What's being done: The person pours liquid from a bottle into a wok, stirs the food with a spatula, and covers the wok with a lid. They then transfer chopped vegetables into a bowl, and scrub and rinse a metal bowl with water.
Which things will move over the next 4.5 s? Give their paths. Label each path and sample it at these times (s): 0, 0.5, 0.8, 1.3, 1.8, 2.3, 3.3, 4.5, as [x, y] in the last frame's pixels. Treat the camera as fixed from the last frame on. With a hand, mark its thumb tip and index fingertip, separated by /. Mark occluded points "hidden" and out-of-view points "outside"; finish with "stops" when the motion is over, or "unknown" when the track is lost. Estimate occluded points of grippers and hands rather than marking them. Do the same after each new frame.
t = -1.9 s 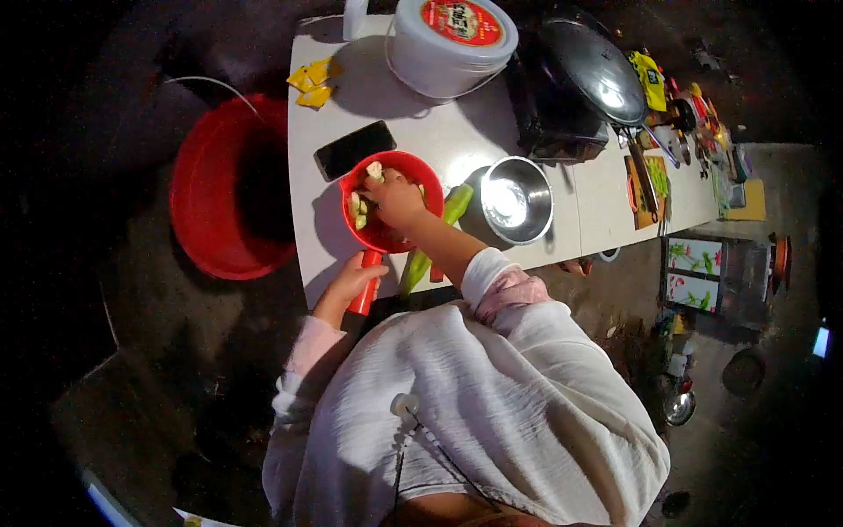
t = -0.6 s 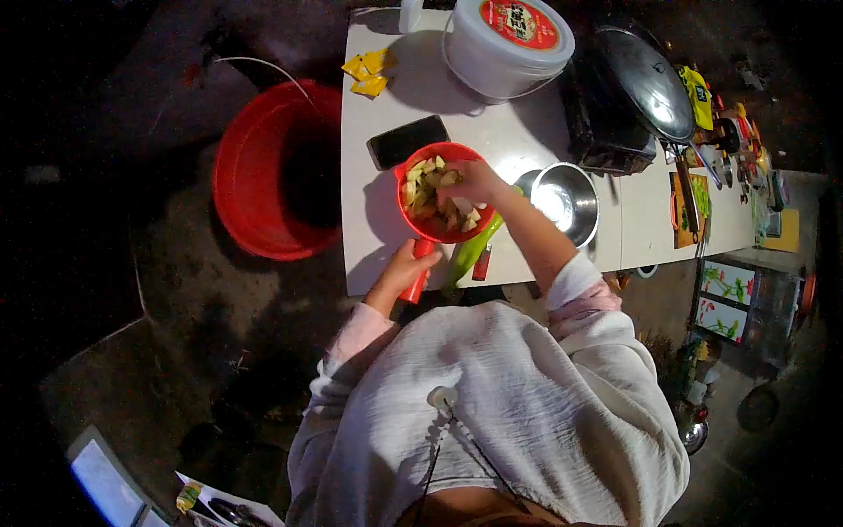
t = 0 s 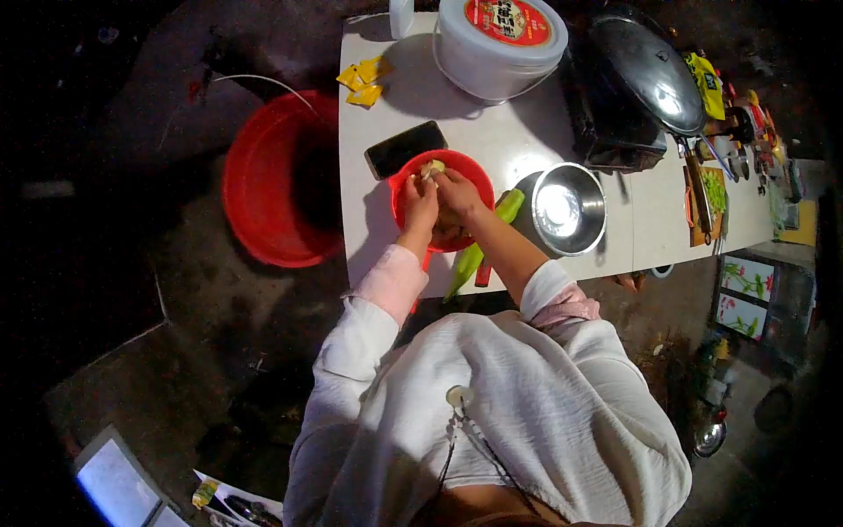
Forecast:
handful of pale green vegetable chunks: [433, 175] [424, 169] [430, 189] [566, 187] [565, 209] [565, 209] [565, 209] hidden
handful of pale green vegetable chunks: hidden hidden hidden [469, 204] [469, 204] [445, 210] [434, 203] [567, 208]
left hand: [430, 179]/[414, 175] [424, 179]/[423, 175] [433, 192]/[433, 186] [586, 193]/[574, 185] [548, 207]/[545, 195] [432, 230]/[416, 187] [441, 211]/[428, 185] [561, 213]/[554, 192]
right hand: [437, 173]/[436, 173] [436, 182]/[431, 186] [447, 196]/[443, 196] [596, 195]/[588, 193] [635, 198]/[619, 196] [438, 201]/[423, 177] [452, 206]/[439, 186] [630, 202]/[610, 193]

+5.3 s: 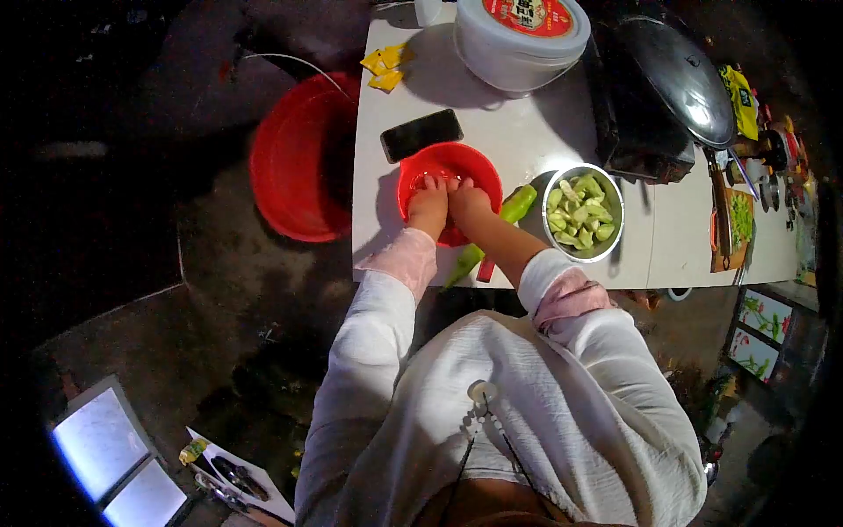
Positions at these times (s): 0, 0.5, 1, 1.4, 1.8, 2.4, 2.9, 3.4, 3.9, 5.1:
red plastic water scoop: [449, 194] [449, 194] [449, 194] [449, 194] [449, 194] [449, 194] [449, 194] [449, 194] [446, 199] [285, 464]
small handful of pale green vegetable chunks: [448, 188] [444, 175] [461, 194] [456, 184] [537, 185] [586, 205] hidden hidden hidden hidden
left hand: [437, 205]/[436, 182] [447, 188]/[443, 178] [472, 210]/[450, 184] [452, 207]/[448, 196] [445, 194]/[427, 172] [444, 204]/[443, 193] [538, 204]/[533, 188] [455, 228]/[432, 203] [415, 279]/[415, 276] [322, 500]/[326, 493]
right hand: [452, 211]/[456, 183] [447, 179]/[434, 173] [463, 170]/[455, 176] [443, 174]/[440, 190] [520, 177]/[519, 183] [576, 223]/[594, 202] [577, 266]/[576, 263] [598, 254]/[597, 251] [462, 222]/[461, 215] [294, 460]/[294, 454]

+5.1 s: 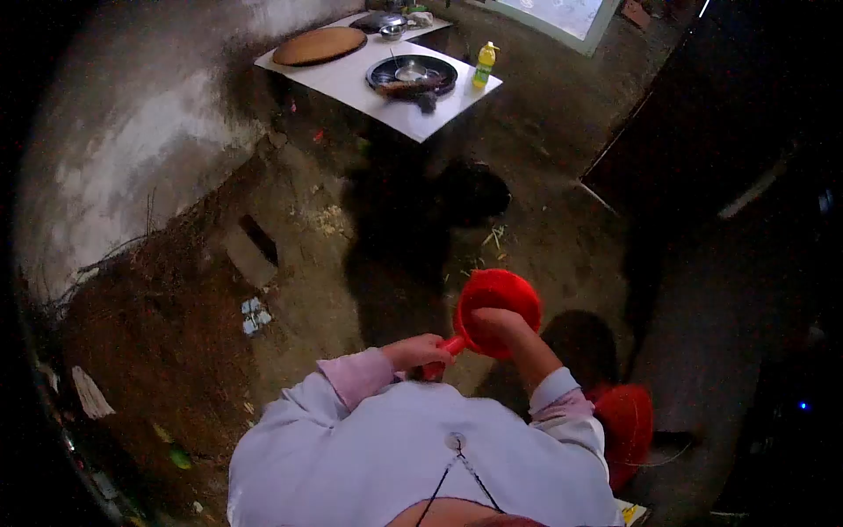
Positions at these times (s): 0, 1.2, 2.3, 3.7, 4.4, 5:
red plastic water scoop: [498, 314] [385, 54] [380, 379] outside outside outside
long green pepper: outside outside outside outside [595, 494] outside
left hand: [457, 361]/[450, 359] [381, 66]/[378, 69] [351, 317]/[356, 328] outside [574, 478]/[589, 474] outside
right hand: [485, 318]/[484, 315] [462, 161]/[465, 162] [352, 347]/[349, 334] outside outside outside

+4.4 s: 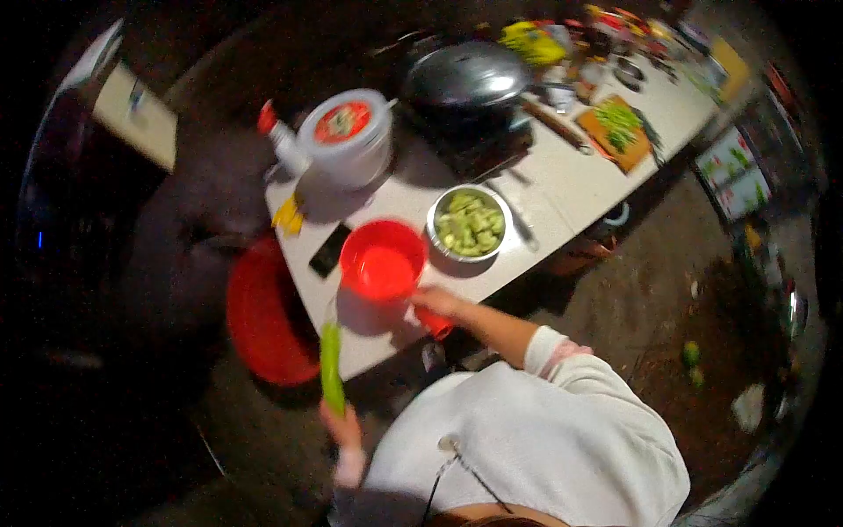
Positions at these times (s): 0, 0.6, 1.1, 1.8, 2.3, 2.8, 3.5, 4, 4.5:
red plastic water scoop: [383, 262] [383, 280] stops
long green pepper: [332, 369] [717, 309] [791, 282] [768, 186] [760, 128] [735, 88] [707, 63] [703, 72] [728, 84]
left hand: [350, 404]/[331, 394] [565, 333]/[574, 303] [713, 289]/[724, 278] [740, 190]/[746, 184] [734, 144]/[731, 142] [723, 109]/[720, 108] [723, 103]/[719, 101] [728, 116]/[725, 115] [740, 156]/[737, 158]
right hand: [408, 303]/[404, 308] [625, 289]/[616, 291] [721, 328]/[731, 313] [747, 229]/[747, 233] [751, 156]/[747, 159] [732, 109]/[729, 112] [697, 79]/[695, 75] [695, 83]/[694, 81] [720, 133]/[719, 132]

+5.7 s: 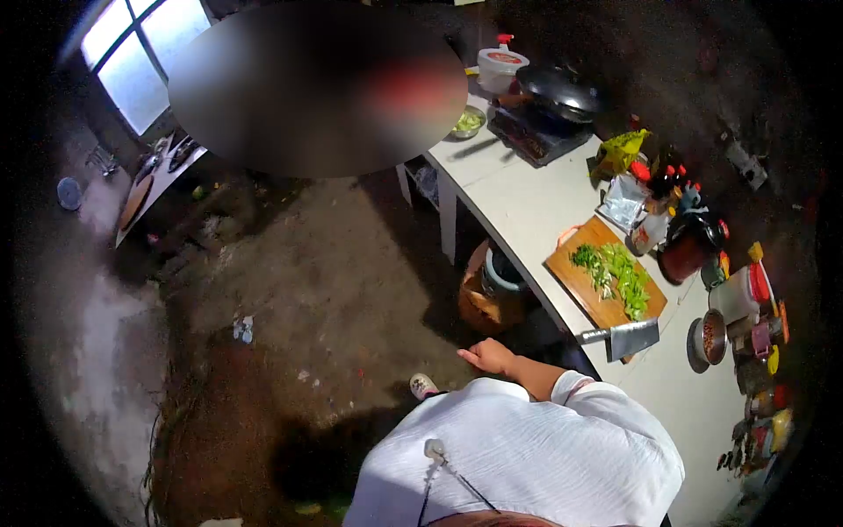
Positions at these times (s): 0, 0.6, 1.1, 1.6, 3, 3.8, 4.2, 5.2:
left hand: [367, 452]/[368, 457] [323, 283]/[321, 286] [316, 213]/[314, 222] [321, 133]/[321, 144] [239, 92]/[239, 97] [192, 111]/[192, 113] [174, 130]/[175, 131] [158, 149]/[158, 151]
right hand: [462, 353]/[476, 362] [410, 232]/[410, 229] [385, 154]/[391, 159] [329, 98]/[331, 100] [288, 75]/[290, 76] [188, 114]/[190, 116] [161, 139]/[162, 141] [153, 149]/[153, 149]

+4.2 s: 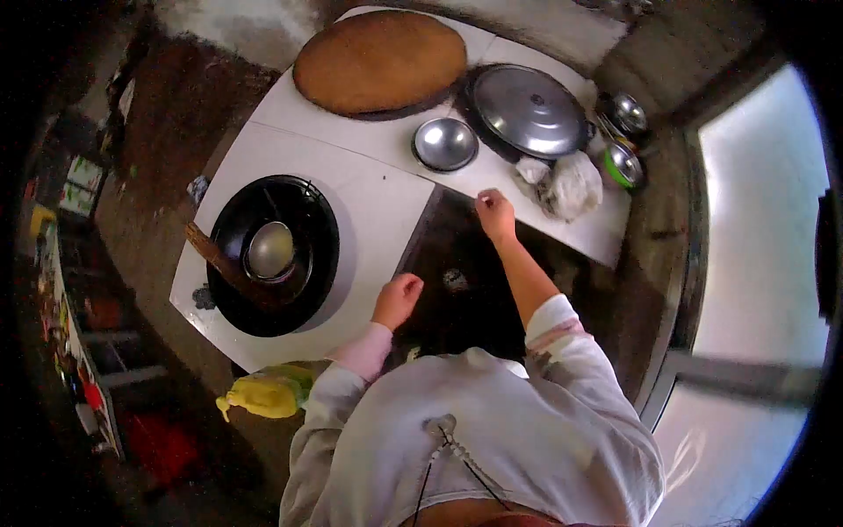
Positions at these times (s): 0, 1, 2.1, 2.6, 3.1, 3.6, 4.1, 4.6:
wide empty steel bowl: [445, 149] [411, 141] outside outside [190, 523] [155, 505] [152, 489] [147, 489]
small steel bowl: [445, 144] [489, 146] outside hidden hidden hidden hidden hidden
left hand: [422, 284]/[419, 283] [398, 166]/[399, 166] outside outside outside [161, 511]/[162, 510] [156, 494]/[163, 496] [151, 494]/[158, 497]
right hand: [478, 200]/[483, 200] [518, 150]/[522, 151] [238, 501]/[245, 503] [206, 510]/[216, 511] [178, 509]/[182, 508] [135, 486]/[137, 485] [138, 493]/[138, 491] [142, 491]/[140, 490]

